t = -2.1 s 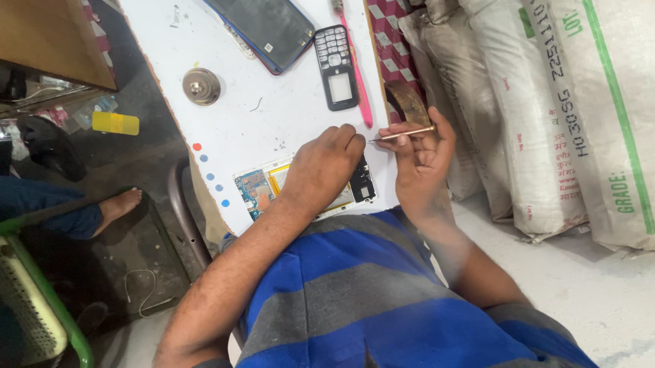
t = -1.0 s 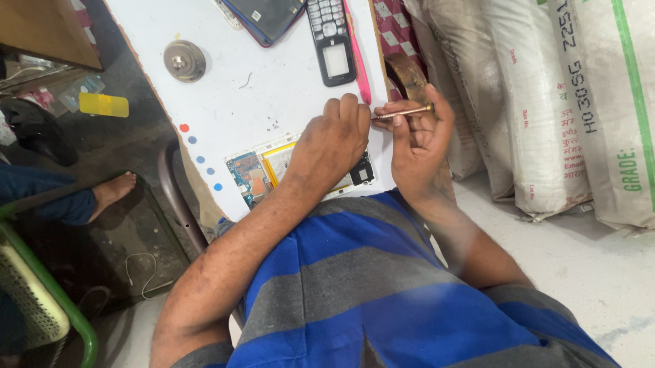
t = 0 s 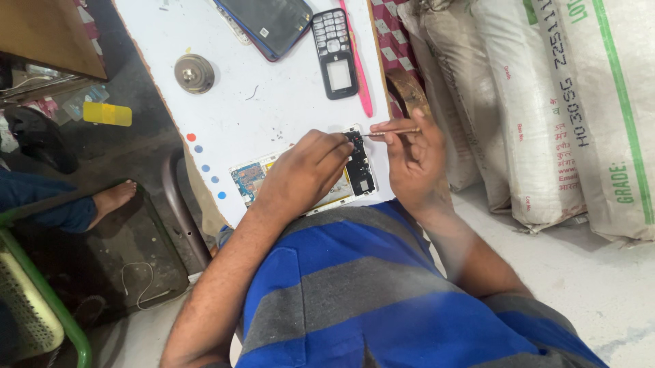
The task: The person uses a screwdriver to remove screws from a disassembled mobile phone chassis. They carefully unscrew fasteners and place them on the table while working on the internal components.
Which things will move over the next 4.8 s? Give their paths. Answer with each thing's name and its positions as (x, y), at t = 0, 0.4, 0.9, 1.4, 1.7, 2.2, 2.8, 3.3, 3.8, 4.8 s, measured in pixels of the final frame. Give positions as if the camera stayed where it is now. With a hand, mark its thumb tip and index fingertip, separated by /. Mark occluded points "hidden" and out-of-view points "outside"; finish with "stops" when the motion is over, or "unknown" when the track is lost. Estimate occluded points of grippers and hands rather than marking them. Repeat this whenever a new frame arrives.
thin copper-coloured screwdriver: (392, 132) (383, 139) (378, 142) (373, 144) (375, 144) (393, 142) (395, 142) (394, 138) (392, 142) (327, 137)
left hand: (345, 164)/(350, 147) (345, 168)/(348, 149) (346, 167)/(343, 153) (345, 165)/(344, 151) (347, 165)/(348, 150) (351, 153)/(353, 146) (351, 147)/(349, 145) (329, 137)/(320, 132) (266, 125)/(260, 119) (256, 167)/(239, 151)
right hand: (388, 136)/(415, 106) (383, 144)/(406, 118) (380, 146)/(400, 126) (376, 150)/(393, 138) (379, 149)/(375, 139) (394, 145)/(421, 128) (392, 144)/(419, 125) (391, 143)/(424, 119) (389, 145)/(417, 120) (329, 144)/(336, 117)

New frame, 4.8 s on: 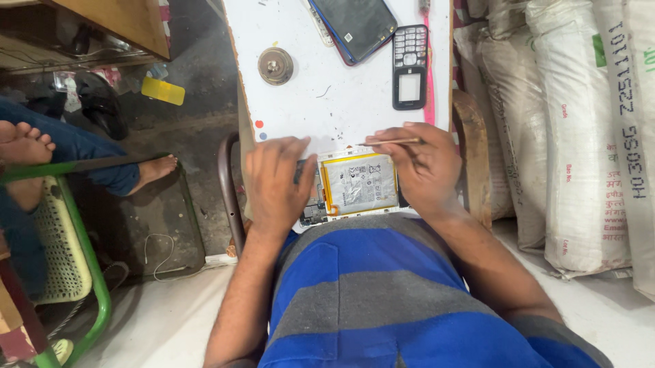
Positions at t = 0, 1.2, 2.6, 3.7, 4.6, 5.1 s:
thin copper-coloured screwdriver: (392, 141) (410, 149) (412, 161) (471, 163) (435, 182) (430, 182)
left hand: (315, 158)/(305, 140) (360, 177)/(354, 151) (363, 175)/(358, 169) (395, 197)/(410, 168) (394, 202)/(401, 168) (393, 203)/(399, 170)
right hand: (391, 148)/(406, 123) (410, 152)/(434, 123) (406, 167)/(430, 137) (461, 168)/(507, 146) (432, 184)/(462, 175) (422, 186)/(448, 179)

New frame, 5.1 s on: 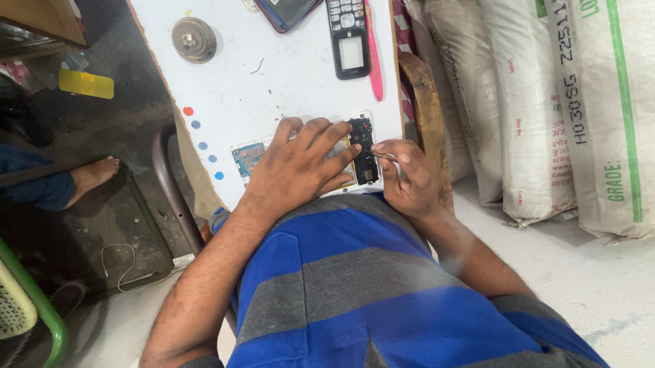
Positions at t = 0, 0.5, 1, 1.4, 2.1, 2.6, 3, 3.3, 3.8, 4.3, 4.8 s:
thin copper-coloured screwdriver: (385, 155) (376, 152) (370, 150) (373, 150) (381, 159) (377, 159) (378, 180) (370, 172) (386, 165) (381, 153) (369, 157)
left hand: (353, 182)/(354, 146) (351, 181)/(352, 146) (349, 185)/(345, 150) (349, 182)/(350, 146) (343, 197)/(348, 163) (346, 208)/(354, 175) (346, 211)/(350, 178) (343, 200)/(347, 169) (351, 188)/(356, 155) (348, 186)/(351, 153) (347, 187)/(346, 154)
right hand: (380, 161)/(400, 150) (375, 156)/(375, 141) (366, 160)/(372, 147) (374, 153)/(366, 140) (374, 165)/(376, 155) (369, 165)/(381, 151) (367, 177)/(374, 164) (377, 173)/(369, 166) (373, 165)/(378, 156) (371, 160)/(394, 140) (372, 164)/(366, 150)

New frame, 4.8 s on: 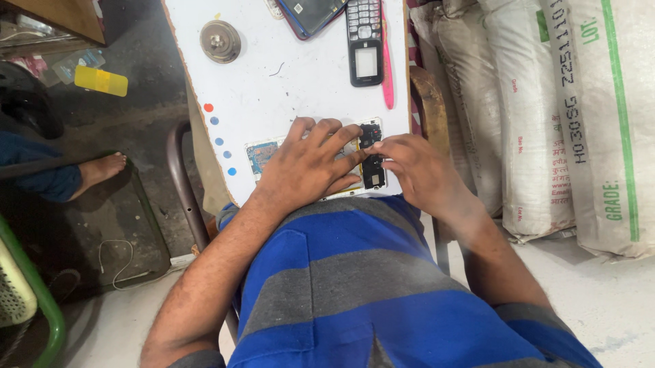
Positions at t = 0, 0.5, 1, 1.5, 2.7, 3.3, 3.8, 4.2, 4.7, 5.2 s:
thin copper-coloured screwdriver: (383, 155) (381, 155) (380, 158) (380, 158) (422, 132) (331, 115) (327, 110) (324, 95) (322, 123) (337, 114)
left hand: (358, 185)/(358, 153) (356, 184)/(360, 153) (357, 185)/(359, 154) (357, 186)/(360, 154) (329, 165)/(326, 142) (285, 135)/(278, 131) stops
right hand: (384, 163)/(381, 148) (378, 160)/(386, 149) (379, 159)/(385, 153) (381, 160)/(384, 151) (407, 134)/(445, 104) (324, 120)/(337, 97) (321, 113)/(331, 95) (320, 100)/(328, 80) (317, 127)/(326, 110) (329, 119)/(339, 98)

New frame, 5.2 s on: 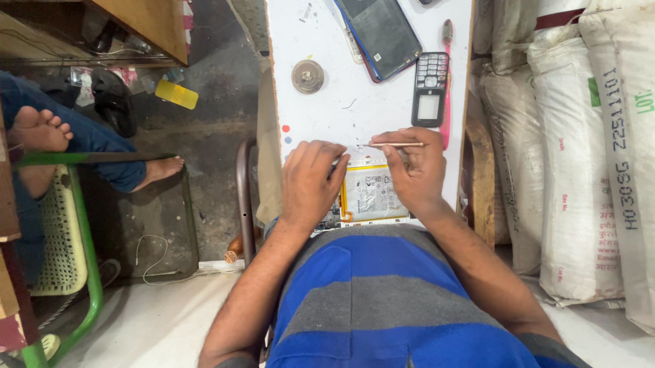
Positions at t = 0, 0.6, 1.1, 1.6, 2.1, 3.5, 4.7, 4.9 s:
thin copper-coloured screwdriver: (395, 144) (396, 143) (396, 143) (399, 147) (438, 203) (494, 191) (466, 179) (464, 179)
left hand: (347, 158)/(340, 150) (358, 151)/(355, 143) (356, 149)/(352, 143) (357, 151)/(352, 145) (385, 205)/(387, 197) (453, 202)/(456, 174) (409, 210)/(425, 169) (408, 210)/(425, 170)
right hand: (386, 148)/(400, 131) (387, 148)/(403, 127) (388, 147)/(404, 127) (390, 152)/(406, 136) (433, 205)/(466, 188) (487, 193)/(517, 175) (457, 182)/(498, 165) (455, 183)/(495, 167)

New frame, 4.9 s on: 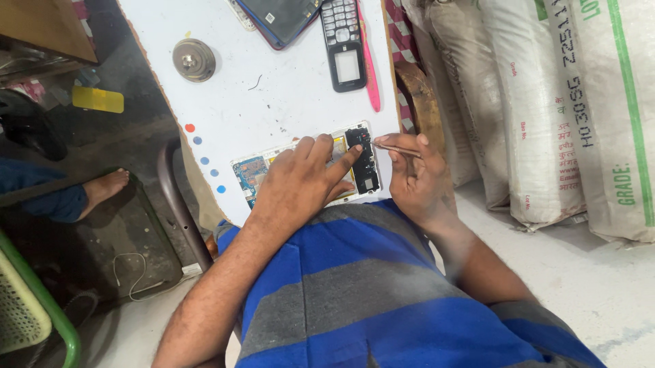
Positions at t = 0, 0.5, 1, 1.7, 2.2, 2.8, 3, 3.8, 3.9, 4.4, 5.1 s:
thin copper-coloured screwdriver: (398, 149) (390, 150) (381, 144) (376, 151) (375, 148) (384, 148) (375, 161) (386, 155) (385, 155) (390, 142) (389, 148)
left hand: (351, 193)/(359, 146) (350, 196)/(355, 148) (348, 195)/(353, 147) (349, 199)/(353, 153) (341, 197)/(348, 154) (339, 197)/(346, 155) (332, 207)/(338, 162) (348, 217)/(359, 178) stops
right hand: (394, 153)/(424, 132) (387, 152)/(388, 135) (371, 144)/(383, 130) (379, 151)/(379, 137) (365, 148)/(374, 132) (371, 153)/(384, 135) (354, 152)/(367, 140) (380, 162)/(387, 141) (378, 154)/(383, 138) (382, 148)/(393, 125) (378, 156)/(389, 126)

